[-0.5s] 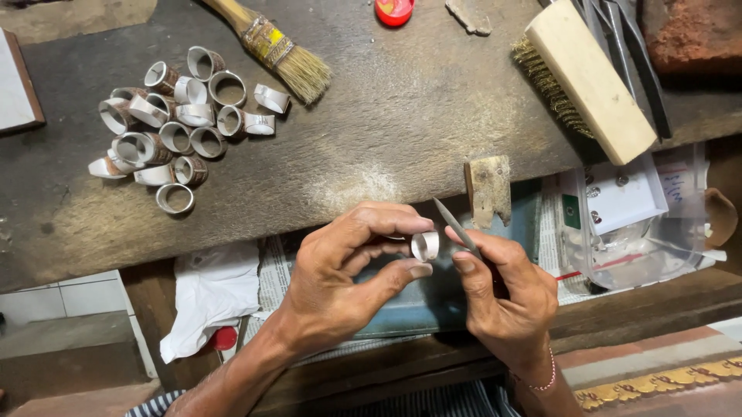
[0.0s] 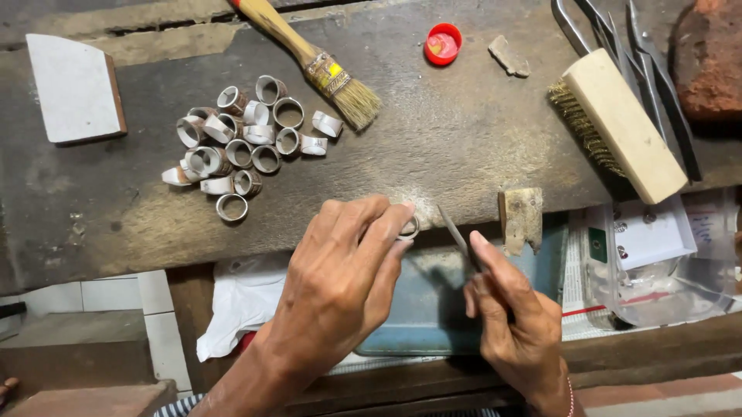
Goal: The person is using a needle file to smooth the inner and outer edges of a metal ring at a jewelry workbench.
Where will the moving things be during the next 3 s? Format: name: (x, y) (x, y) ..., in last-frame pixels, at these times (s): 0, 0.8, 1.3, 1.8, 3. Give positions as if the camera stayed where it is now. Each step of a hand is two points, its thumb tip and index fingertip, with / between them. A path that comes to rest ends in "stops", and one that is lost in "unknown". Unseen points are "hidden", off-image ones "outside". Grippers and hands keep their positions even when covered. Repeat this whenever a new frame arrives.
steel needle file: (457, 235) (422, 236) stops
left hand: (404, 241)/(408, 210) (409, 227)/(405, 203) (406, 222)/(405, 203) (404, 222)/(401, 203) (403, 223)/(397, 169)
right hand: (478, 286)/(482, 244) (472, 281)/(441, 252) (486, 271)/(443, 239) (491, 280)/(450, 248) (478, 271)/(443, 242)

